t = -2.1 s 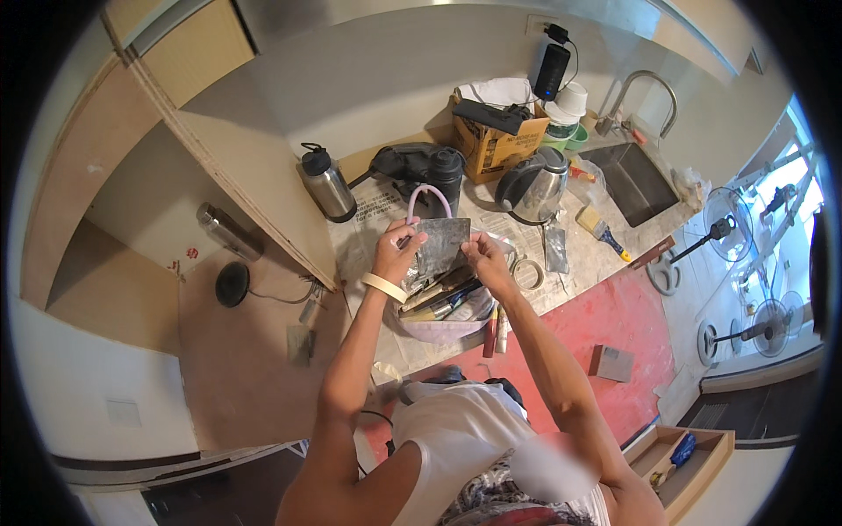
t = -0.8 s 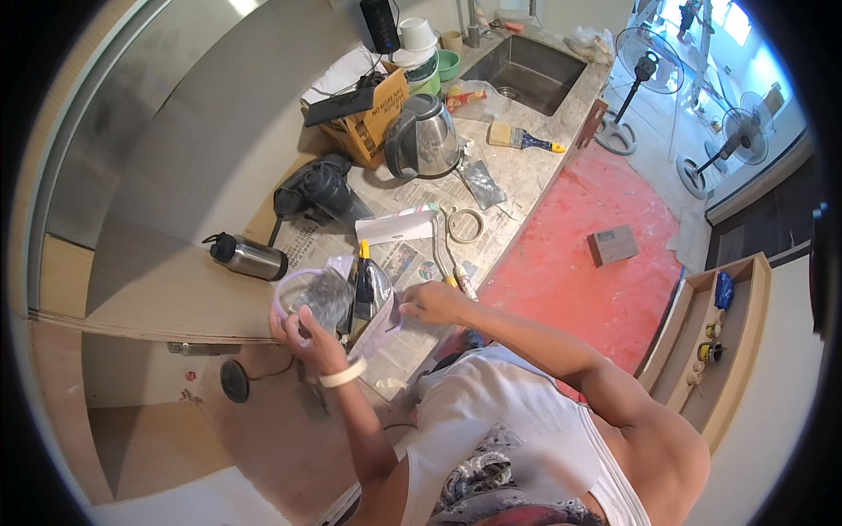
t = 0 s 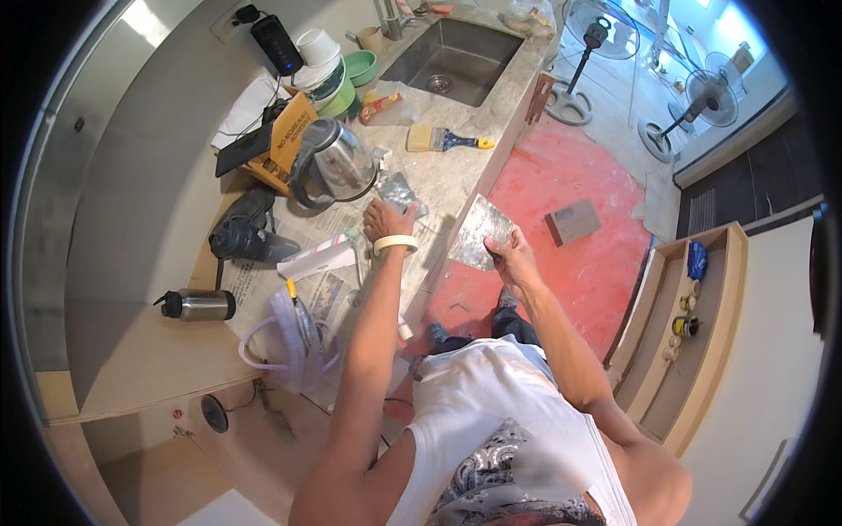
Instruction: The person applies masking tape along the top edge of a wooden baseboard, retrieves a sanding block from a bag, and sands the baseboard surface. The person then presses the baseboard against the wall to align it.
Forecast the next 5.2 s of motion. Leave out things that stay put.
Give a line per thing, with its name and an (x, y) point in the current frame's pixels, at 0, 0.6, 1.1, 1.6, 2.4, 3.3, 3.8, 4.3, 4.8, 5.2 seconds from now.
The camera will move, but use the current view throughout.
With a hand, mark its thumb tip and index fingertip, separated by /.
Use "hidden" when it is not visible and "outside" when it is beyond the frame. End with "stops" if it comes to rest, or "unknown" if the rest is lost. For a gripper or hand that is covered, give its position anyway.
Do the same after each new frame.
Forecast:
rectangular metal scraper blade: (482, 233) (557, 195) (511, 199) (471, 208) (517, 193) (346, 427) (330, 412) (339, 411) (351, 414) (325, 415)
dark gray sandpaper sheet: (401, 196) (401, 196) (401, 196) (401, 196) (438, 265) (338, 413) (344, 410) (344, 412) (341, 416) (341, 418)
roll of cream masking tape: (395, 243) (421, 239) (444, 260) (419, 260) (437, 340) (348, 457) (353, 449) stops
left hand: (415, 207)/(379, 205) (446, 179)/(422, 169) (475, 193)/(474, 191) (442, 194)/(438, 186) (430, 268)/(431, 271) (332, 427)/(307, 421) stops
right hand: (488, 237)/(493, 219) (550, 192)/(538, 183) (546, 185)/(496, 195) (493, 231)/(463, 193) (539, 168)/(502, 183) (373, 422)/(339, 429) (350, 412)/(326, 417) (359, 409)/(337, 417) (367, 409)/(345, 418) (358, 416)/(339, 427)

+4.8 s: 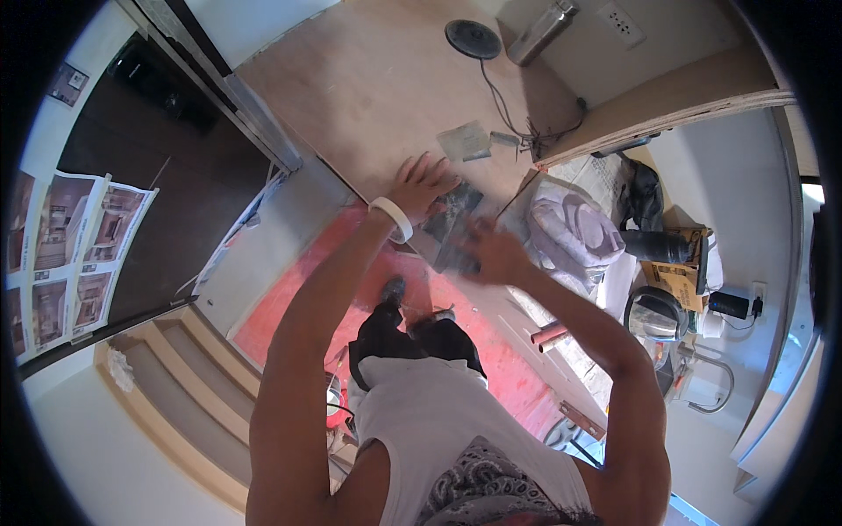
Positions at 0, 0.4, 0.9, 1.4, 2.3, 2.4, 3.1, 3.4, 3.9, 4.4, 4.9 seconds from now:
rectangular metal scraper blade: (462, 246) (480, 223) (470, 224) (483, 207) (491, 204) (478, 217) (467, 236) (478, 221) (505, 218) (479, 210) (467, 239)
dark gray sandpaper sheet: (449, 222) (448, 223) (446, 227) (447, 226) (449, 224) (449, 222) (448, 221) (449, 223) (449, 241) (449, 241) (451, 215)
roll of cream masking tape: (392, 218) (392, 215) (392, 214) (392, 214) (391, 212) (393, 213) (391, 213) (394, 212) (382, 222) (381, 249) (378, 245)
left hand: (441, 207)/(458, 180) (442, 203)/(456, 179) (438, 203)/(458, 179) (438, 205)/(454, 178) (437, 206)/(453, 178) (437, 206)/(454, 178) (437, 205)/(454, 178) (438, 205)/(455, 179) (462, 187)/(463, 184) (460, 210)/(459, 210) (434, 214)/(434, 186)
right hand: (465, 271)/(456, 234) (468, 262)/(456, 231) (469, 251)/(454, 231) (476, 246)/(458, 229) (472, 249)/(458, 231) (468, 259)/(453, 239) (470, 263)/(459, 230) (476, 253)/(465, 221) (543, 207)/(501, 201) (480, 241)/(509, 192) (469, 275)/(458, 231)

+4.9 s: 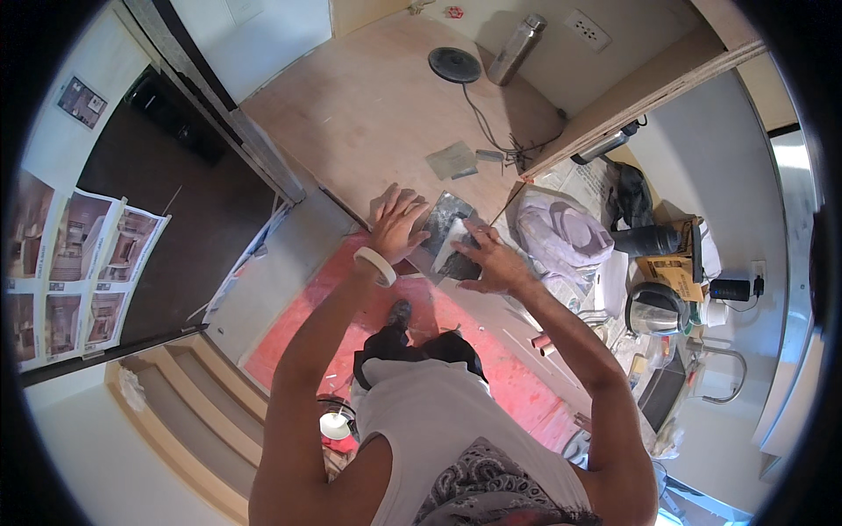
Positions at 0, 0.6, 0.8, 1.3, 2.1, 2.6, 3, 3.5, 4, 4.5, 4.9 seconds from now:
rectangular metal scraper blade: (459, 251) (456, 238) (460, 230) (453, 249) (468, 215) (457, 215) (456, 219) (456, 212) (452, 231) (458, 231) (454, 264)
dark gray sandpaper sheet: (441, 229) (435, 235) (433, 238) (439, 224) (440, 237) (437, 245) (435, 244) (434, 245) (432, 236) (434, 238) (442, 230)
roll of cream masking tape: (376, 264) (375, 247) stops
right hand: (464, 286)/(450, 245) (468, 273)/(448, 240) (469, 264)/(449, 228) (464, 269)/(447, 232) (464, 253)/(454, 230) (458, 245)/(444, 231) (452, 252)/(441, 237) (457, 250)/(440, 227) (461, 271)/(449, 230) (469, 265)/(454, 225) (468, 294)/(456, 244)

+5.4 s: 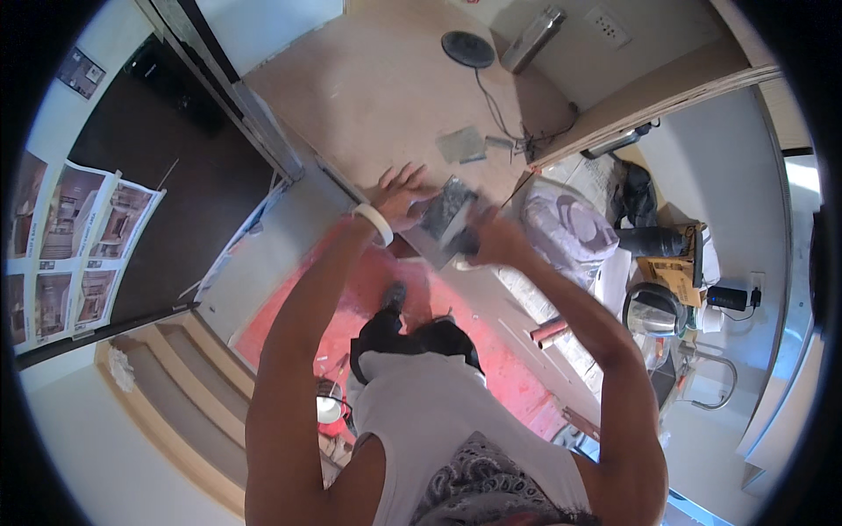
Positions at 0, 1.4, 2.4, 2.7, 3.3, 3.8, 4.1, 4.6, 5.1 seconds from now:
rectangular metal scraper blade: (464, 230) (480, 252) (446, 231) (448, 225) (458, 213) (464, 217) (442, 253) (448, 229) (469, 211)
dark gray sandpaper sheet: (445, 214) (463, 199) (446, 207) (444, 204) (436, 224) (439, 218) (447, 210) (457, 196) (443, 232)
roll of cream masking tape: (374, 224) (382, 257) (376, 227) (376, 226) (376, 222) (373, 223) (375, 221) (383, 229) (383, 231)
left hand: (417, 216)/(436, 193) (473, 220)/(472, 219) (419, 214)/(435, 200) (419, 212)/(436, 198) (416, 212)/(435, 200) (415, 212)/(434, 198) (419, 207)/(432, 193) (428, 209)/(437, 185) (429, 211)/(439, 190)
right hand: (468, 268)/(469, 219) (525, 241)/(475, 237) (452, 255)/(438, 236) (452, 250)/(439, 229) (460, 239)/(460, 202) (462, 257)/(468, 211) (444, 266)/(443, 239) (463, 221)/(464, 224) (473, 213)/(478, 222)

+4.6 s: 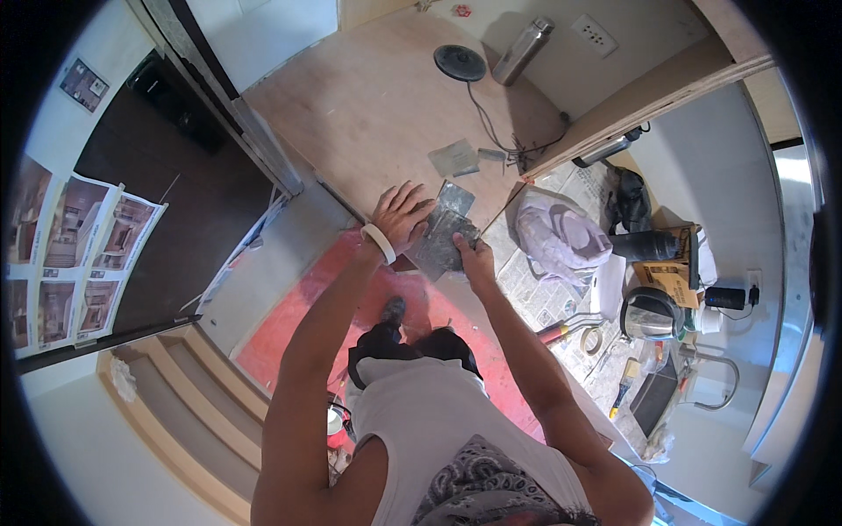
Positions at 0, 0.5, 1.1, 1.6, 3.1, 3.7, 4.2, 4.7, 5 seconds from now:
rectangular metal scraper blade: (443, 242) (463, 224) (483, 266) (446, 393) outside outside outside outside outside
dark gray sandpaper sheet: (450, 209) (437, 245) (443, 217) hidden hidden hidden hidden hidden hidden
roll of cream masking tape: (379, 243) (379, 246) (336, 337) (362, 426) outside outside outside outside outside
left hand: (422, 223)/(431, 199) (424, 225)/(433, 204) (356, 320)/(345, 314) (331, 420)/(334, 411) (517, 515)/(511, 511) outside outside outside outside
right hand: (458, 233)/(459, 237) (468, 226)/(473, 234) (497, 254)/(491, 234) (405, 404)/(397, 394) outside outside outside outside outside

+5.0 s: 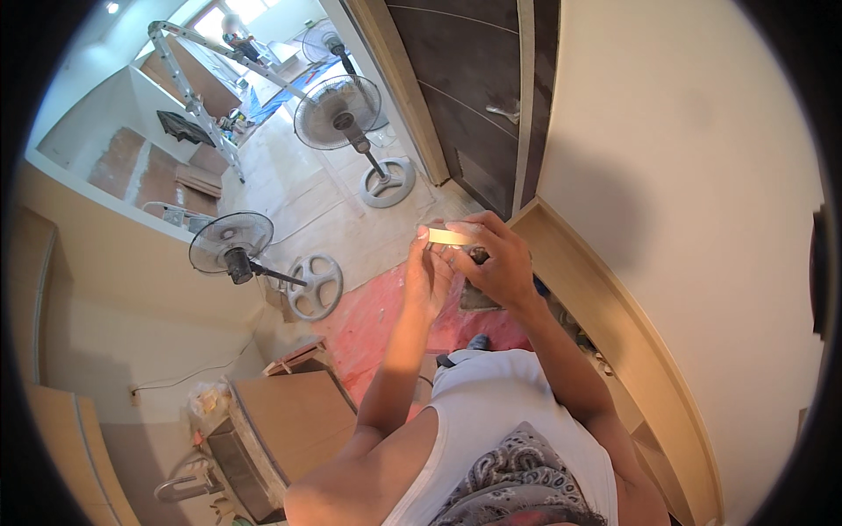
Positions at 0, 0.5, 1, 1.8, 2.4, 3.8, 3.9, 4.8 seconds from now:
rectangular metal scraper blade: (479, 292) (506, 293) (499, 289) (507, 300) (525, 328) (636, 371) stops
roll of cream masking tape: (450, 238) (461, 234) (445, 229) (451, 239) (510, 267) (637, 320) stops
left hand: (409, 230)/(441, 222) (423, 227)/(465, 225) (422, 230)/(438, 212) (416, 228)/(466, 232) (504, 267)/(498, 246) (518, 204)/(520, 204) (519, 205)/(520, 204) (525, 206)/(525, 207)
right hand: (457, 249)/(457, 227) (483, 250)/(487, 229) (478, 244)/(483, 230) (478, 251)/(484, 238) (514, 283)/(523, 268) (636, 328)/(639, 335) stops

